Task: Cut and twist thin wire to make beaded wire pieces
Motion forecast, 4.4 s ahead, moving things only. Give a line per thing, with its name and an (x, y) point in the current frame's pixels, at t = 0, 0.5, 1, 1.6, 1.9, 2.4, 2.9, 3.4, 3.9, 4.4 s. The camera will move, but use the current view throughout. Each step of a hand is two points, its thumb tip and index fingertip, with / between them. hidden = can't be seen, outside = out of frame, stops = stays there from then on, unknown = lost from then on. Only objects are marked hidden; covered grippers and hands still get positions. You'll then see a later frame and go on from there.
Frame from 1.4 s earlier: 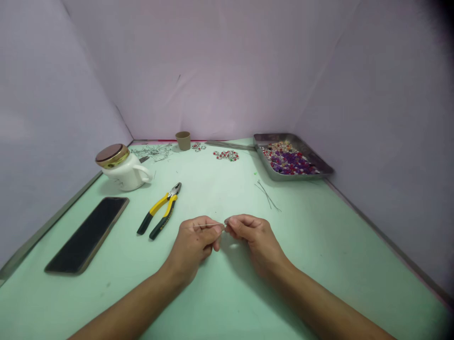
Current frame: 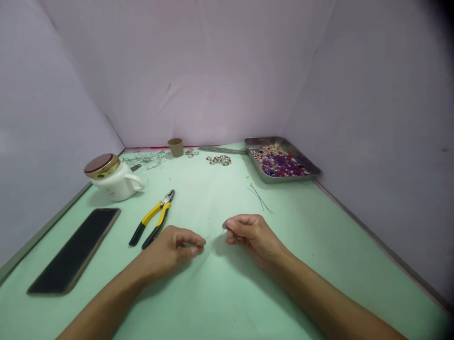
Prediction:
thin wire piece with bead: (222, 230) (207, 246) (204, 238) (206, 243) (208, 241) (209, 242) (212, 244) (212, 244) (211, 243) (221, 251)
left hand: (201, 250)/(205, 253) (208, 251)/(205, 259) (204, 242)/(203, 247) (208, 246)/(205, 251) (210, 245)/(206, 250) (212, 244)/(209, 250) (211, 250)/(212, 254) (211, 248)/(212, 257) (210, 248)/(212, 256) (209, 261)/(224, 256)
right hand: (227, 223)/(226, 231) (207, 243)/(206, 252) (209, 236)/(207, 240) (207, 242)/(210, 246) (209, 241)/(209, 244) (212, 238)/(208, 240) (214, 234)/(212, 240) (213, 238)/(209, 241) (213, 237)/(211, 243) (211, 237)/(212, 248)

